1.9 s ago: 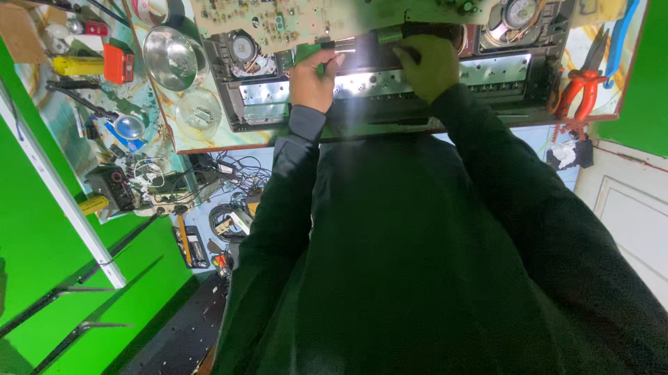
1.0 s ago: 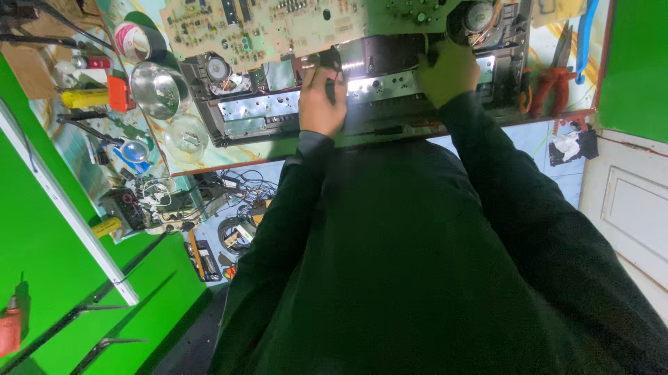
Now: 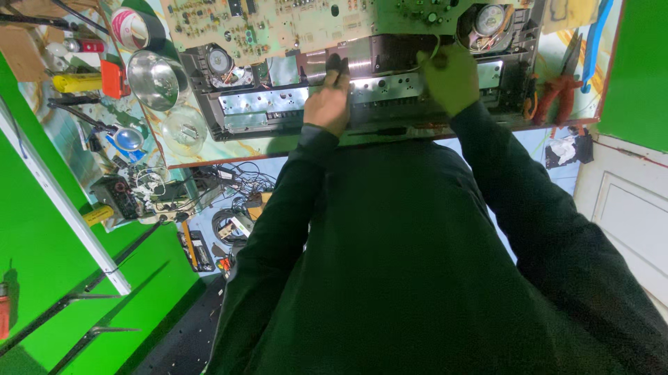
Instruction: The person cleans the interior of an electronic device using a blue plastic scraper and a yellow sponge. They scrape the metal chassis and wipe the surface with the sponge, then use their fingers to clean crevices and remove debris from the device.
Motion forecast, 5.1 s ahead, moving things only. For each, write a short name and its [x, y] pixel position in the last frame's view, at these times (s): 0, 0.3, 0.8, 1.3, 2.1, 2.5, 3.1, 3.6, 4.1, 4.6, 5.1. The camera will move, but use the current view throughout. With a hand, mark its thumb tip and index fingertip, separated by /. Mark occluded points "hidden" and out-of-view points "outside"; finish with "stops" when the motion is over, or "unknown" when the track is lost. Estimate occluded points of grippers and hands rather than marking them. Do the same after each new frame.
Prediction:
thin pale yellow wire: [397, 69] [370, 66] [369, 72] [370, 78] [378, 76] [381, 72] [343, 70] [316, 75] [313, 74] [293, 72] [291, 61]
left hand: [343, 88]/[342, 75] [338, 91]/[341, 69] [342, 92]/[343, 70] [354, 94]/[350, 78] [362, 77]/[354, 80] [358, 88]/[360, 73] [331, 88]/[321, 80] [283, 86]/[282, 76] [273, 87]/[277, 73] [244, 90]/[243, 72] [239, 95]/[237, 93]
right hand: [416, 61]/[422, 67] [390, 85]/[389, 66] [392, 81]/[394, 66] [390, 75]/[391, 68] [401, 80]/[404, 68] [394, 77]/[397, 63] [364, 73]/[370, 70] [343, 70]/[347, 69] [337, 69]/[346, 73] [341, 75]/[343, 69] [305, 94]/[312, 98]

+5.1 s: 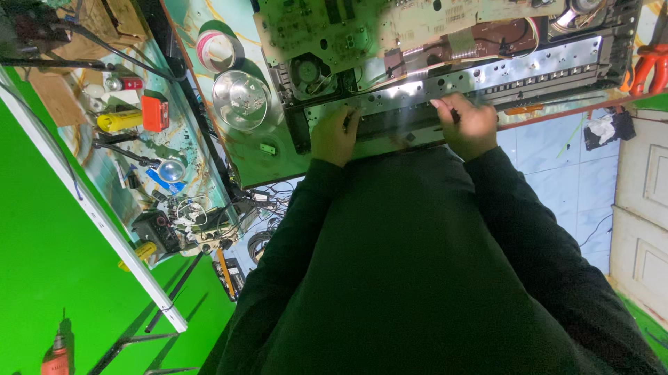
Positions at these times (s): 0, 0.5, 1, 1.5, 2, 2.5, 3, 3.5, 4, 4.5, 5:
large beige circuit board with black chips: [363, 23] [363, 23] [363, 23] [363, 23] [363, 23] [363, 23] [363, 23] [370, 32] [365, 39] [354, 28] [354, 28]
left hand: [359, 113]/[353, 111] [340, 115]/[336, 99] [343, 119]/[337, 96] [347, 115]/[341, 95] [346, 115]/[340, 97] [345, 114]/[341, 98] [340, 102]/[336, 94] [337, 69]/[335, 62] [336, 69]/[328, 56] [309, 90]/[299, 78] [343, 111]/[340, 109]
right hand: [438, 102]/[442, 105] [405, 107]/[401, 99] [383, 104]/[394, 112] [380, 104]/[386, 106] [376, 95]/[373, 90] [362, 90]/[361, 77] [368, 86]/[369, 84] [398, 55]/[392, 57] [397, 58]/[389, 71] [387, 83]/[380, 79] [406, 110]/[401, 119]

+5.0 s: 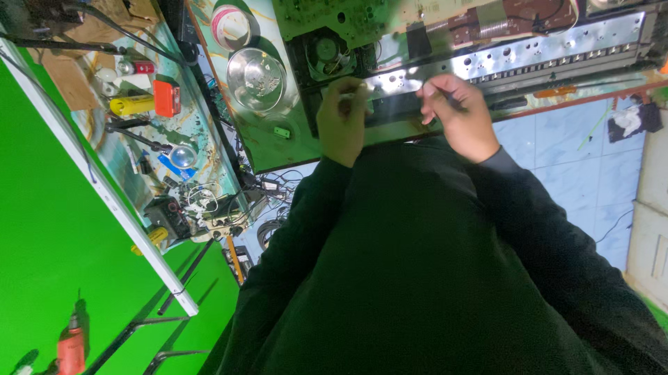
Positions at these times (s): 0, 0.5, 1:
left hand: [363, 92]/[360, 90] [449, 106]/[450, 98] [571, 116]/[566, 109]
right hand: [431, 89]/[425, 100] [503, 101]/[493, 97] [629, 101]/[618, 98]

